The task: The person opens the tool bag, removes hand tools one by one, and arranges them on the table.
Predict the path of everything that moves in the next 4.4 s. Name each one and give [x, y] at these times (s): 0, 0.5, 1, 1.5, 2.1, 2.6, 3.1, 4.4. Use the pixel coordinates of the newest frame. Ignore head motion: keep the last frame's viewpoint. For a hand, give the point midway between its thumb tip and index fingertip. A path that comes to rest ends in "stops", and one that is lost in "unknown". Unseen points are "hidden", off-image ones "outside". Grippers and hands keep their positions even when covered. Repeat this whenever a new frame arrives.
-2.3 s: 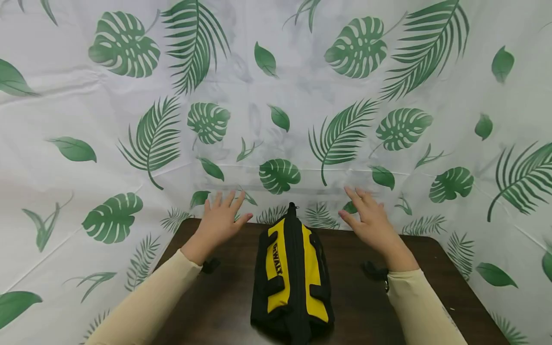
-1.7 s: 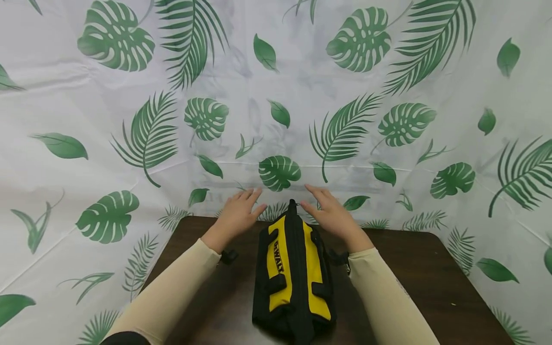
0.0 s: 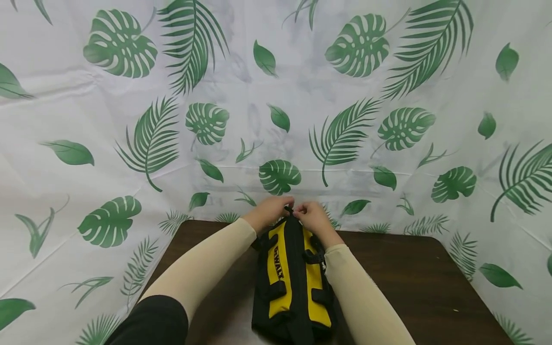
left hand: [293, 211] [292, 211] [293, 211] [293, 210] [292, 210] [294, 210] [297, 244] [253, 242]
right hand: [297, 214] [299, 229] [302, 250] [302, 282] outside [295, 315] [298, 282] [340, 258]

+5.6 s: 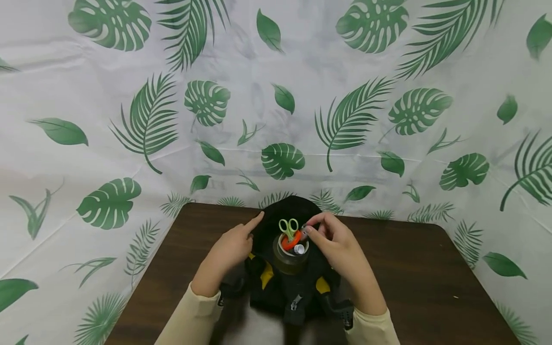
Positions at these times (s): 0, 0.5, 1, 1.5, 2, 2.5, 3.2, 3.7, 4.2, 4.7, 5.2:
light green scissors: [290, 231] [290, 231] [288, 231] [289, 231] [288, 224] [295, 215] [334, 222] [359, 249] [364, 245] [373, 243] [371, 243]
right hand: [309, 227] [298, 211] [289, 215] [292, 225] [292, 213] [300, 198] [341, 199] [358, 226] [368, 231] [375, 240] [373, 245]

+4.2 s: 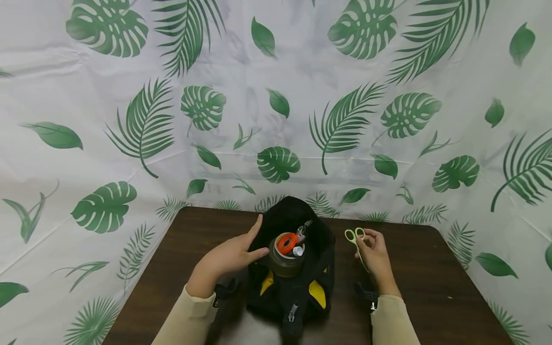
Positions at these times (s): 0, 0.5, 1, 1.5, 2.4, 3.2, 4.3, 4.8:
right hand: [363, 232] [370, 242] [368, 246] [363, 245] [393, 234] [368, 226] [293, 222] [289, 231]

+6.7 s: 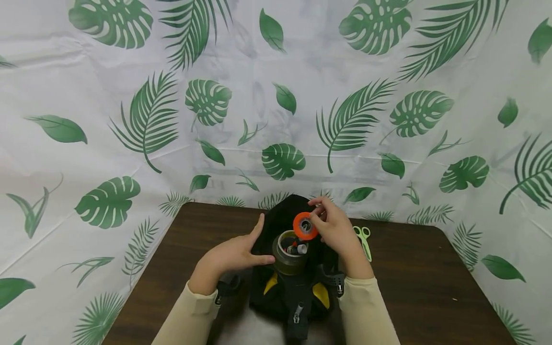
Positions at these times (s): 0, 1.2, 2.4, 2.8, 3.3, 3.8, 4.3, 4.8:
orange tape roll: [305, 226] [386, 225] [389, 237] [389, 242] [386, 241] stops
right hand: [311, 210] [394, 214] [401, 236] [398, 240] [395, 242] [398, 242] [405, 239] [407, 235]

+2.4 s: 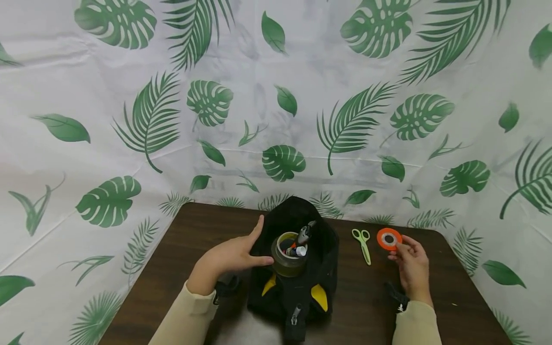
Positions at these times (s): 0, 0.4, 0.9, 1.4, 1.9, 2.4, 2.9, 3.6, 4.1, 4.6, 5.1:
right hand: [401, 239] [398, 243] [395, 246] [397, 245] [405, 242] [407, 239] [397, 236] [370, 219] [317, 215] [297, 214] [296, 225]

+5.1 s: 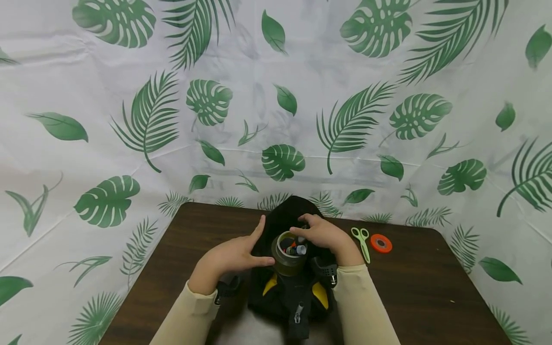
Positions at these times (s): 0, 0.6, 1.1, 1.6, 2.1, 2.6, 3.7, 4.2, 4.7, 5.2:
black and orange utility knife: [301, 238] [303, 236] [300, 232] [306, 219] [330, 217] [359, 219] [417, 248] [406, 251] [402, 249] [399, 247]
right hand: [297, 224] [303, 234] [300, 228] [315, 206] [343, 200] [380, 212] [423, 251] [414, 259] [408, 257] [408, 254]

